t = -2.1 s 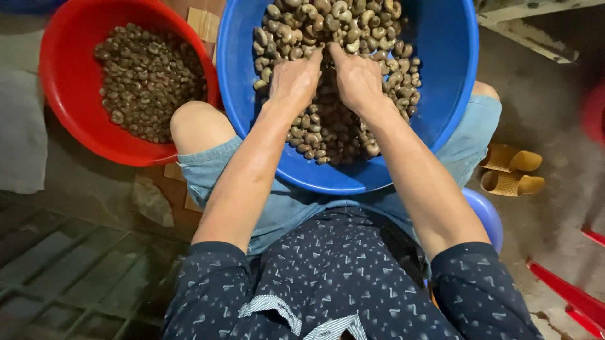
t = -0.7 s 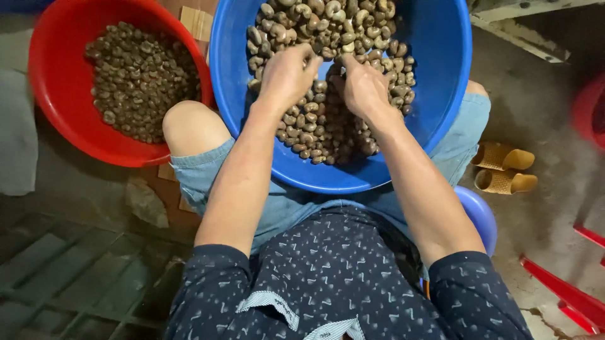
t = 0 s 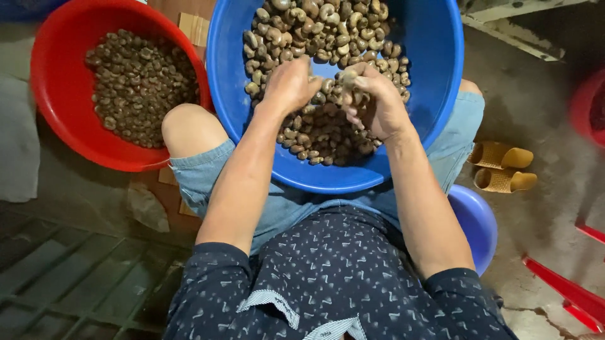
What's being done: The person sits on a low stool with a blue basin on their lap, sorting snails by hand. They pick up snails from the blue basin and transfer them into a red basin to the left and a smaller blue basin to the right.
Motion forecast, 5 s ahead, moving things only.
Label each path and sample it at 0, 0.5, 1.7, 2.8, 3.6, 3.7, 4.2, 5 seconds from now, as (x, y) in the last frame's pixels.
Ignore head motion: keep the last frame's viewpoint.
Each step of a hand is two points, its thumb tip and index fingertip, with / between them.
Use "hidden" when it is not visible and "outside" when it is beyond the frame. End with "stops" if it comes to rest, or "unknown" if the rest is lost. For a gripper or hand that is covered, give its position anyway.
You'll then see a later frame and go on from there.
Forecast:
handful of brown cashew-like shells: (355, 93) (232, 68) hidden (303, 115) (467, 141) (491, 164) (456, 250) hidden
left hand: (317, 84)/(308, 80) (224, 38)/(241, 40) (276, 124)/(272, 126) (321, 102)/(322, 99) (282, 105)/(288, 98) (282, 111)/(288, 102) (276, 120)/(284, 107) (331, 100)/(328, 89)
right hand: (359, 80)/(349, 76) (325, 76)/(324, 92) (311, 96)/(309, 86) (307, 102)/(295, 111) (477, 116)/(463, 126) (509, 148)/(489, 149) (460, 238)/(453, 233) (464, 137)/(466, 123)

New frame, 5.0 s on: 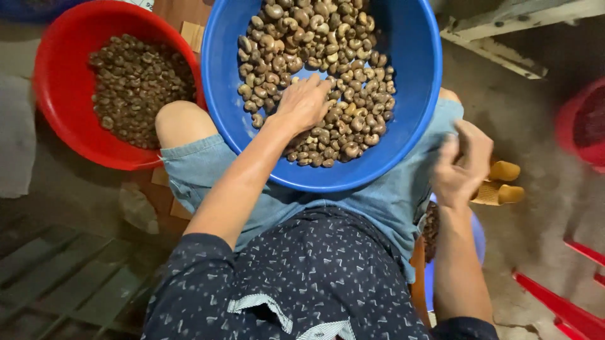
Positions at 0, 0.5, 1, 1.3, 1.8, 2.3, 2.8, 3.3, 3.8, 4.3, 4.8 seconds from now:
left hand: (325, 104)/(322, 93) (320, 100)/(323, 94) (316, 82)/(323, 70) (322, 97)/(323, 97) (303, 84)/(304, 81) (308, 79)/(304, 77) (290, 87)/(292, 62) (294, 52)/(297, 59) (283, 66)/(275, 74) (268, 94)/(273, 89) (281, 93)/(287, 85)
right hand: (449, 135)/(451, 121) (341, 95)/(337, 83) (347, 81)/(346, 66) (400, 59)/(385, 66) (341, 79)/(341, 63) (337, 74)/(338, 52) (337, 75)/(346, 68) (359, 37)/(345, 51) (325, 66)/(339, 62) (366, 16)/(354, 36) (322, 70)/(328, 54)

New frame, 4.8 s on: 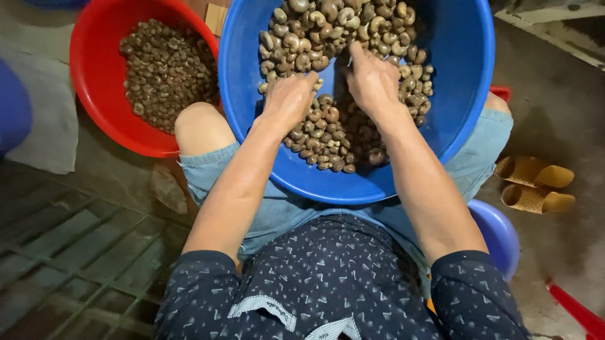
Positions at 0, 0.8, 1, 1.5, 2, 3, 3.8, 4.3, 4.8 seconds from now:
handful of brown cashew-like shells: hidden (266, 71) (260, 79) hidden hidden (268, 83) (363, 131) (353, 130) (328, 139)
left hand: (304, 95)/(311, 87) (249, 42)/(275, 44) (263, 45)/(265, 67) (279, 92)/(278, 86) (295, 90)/(286, 86) (281, 51)/(282, 66) (288, 109)/(290, 114) (306, 110)/(298, 114) (341, 143)/(347, 126)
right hand: (349, 71)/(358, 55) (358, 38)/(353, 55) (308, 87)/(304, 71) (321, 102)/(315, 86) (322, 105)/(316, 93) (300, 118)/(306, 115) (376, 103)/(357, 118) (357, 98)/(345, 108) (340, 96)/(323, 119)

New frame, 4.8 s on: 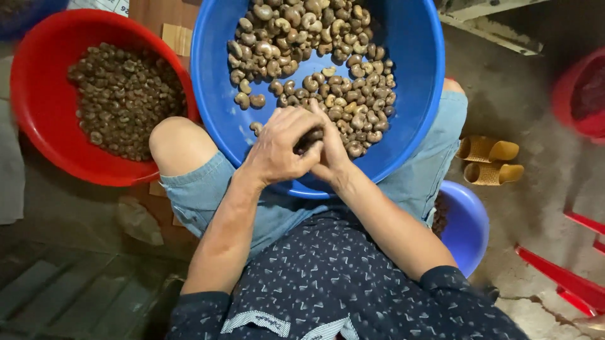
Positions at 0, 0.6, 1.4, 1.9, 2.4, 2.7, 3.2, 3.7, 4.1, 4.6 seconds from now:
handful of brown cashew-like shells: (308, 140) (442, 171) hidden hidden hidden hidden hidden hidden hidden hidden
left hand: (322, 142)/(325, 125) (285, 93)/(293, 87) (278, 100)/(281, 93) (263, 103)/(264, 88) (262, 101)/(271, 84) (269, 126)/(279, 117) (254, 104)/(256, 102) (240, 77)/(239, 47) (250, 97)/(259, 69) (261, 104)/(268, 82)
right hand: (314, 97)/(300, 121) (461, 150)/(436, 155) (449, 195)/(449, 191) unknown

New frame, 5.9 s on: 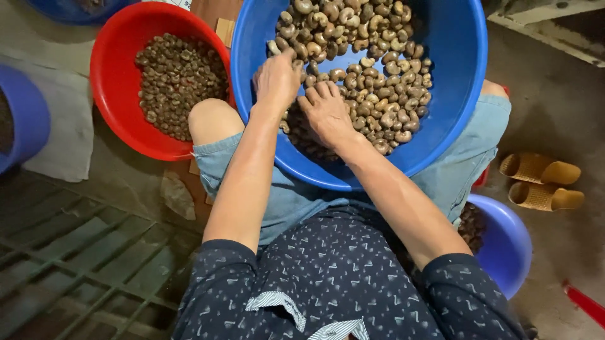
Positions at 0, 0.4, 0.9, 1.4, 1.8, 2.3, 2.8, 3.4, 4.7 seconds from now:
left hand: (296, 70)/(291, 62) (304, 92)/(299, 88) (302, 54)/(310, 52) (280, 57)/(285, 44) (284, 80)/(291, 80) (291, 87)/(288, 79) (290, 101)/(291, 94) (303, 80)/(293, 76) (309, 95)/(311, 87)
right hand: (307, 108)/(306, 98) (359, 64)/(345, 69) (365, 61)/(354, 71) (355, 71)/(347, 75) (350, 70)/(344, 79) (323, 100)/(321, 91) (320, 98)/(317, 95) (325, 95)/(328, 87) (333, 77)/(344, 71)

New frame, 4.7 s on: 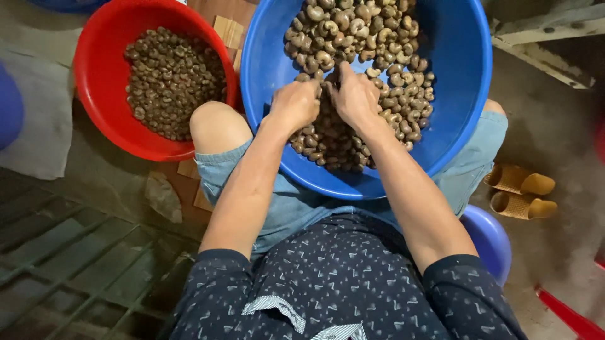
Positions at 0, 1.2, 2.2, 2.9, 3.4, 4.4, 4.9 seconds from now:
left hand: (309, 104)/(311, 96) (314, 93)/(321, 95) (302, 93)/(309, 55) (297, 82)/(304, 72) (302, 81)/(305, 69) (299, 36)/(305, 46) (303, 69)/(306, 67)
right hand: (333, 86)/(344, 81) (383, 94)/(388, 83) (353, 71)/(346, 36) (369, 96)/(367, 86) (357, 81)/(357, 74) (398, 49)/(387, 68) (353, 72)/(357, 55)

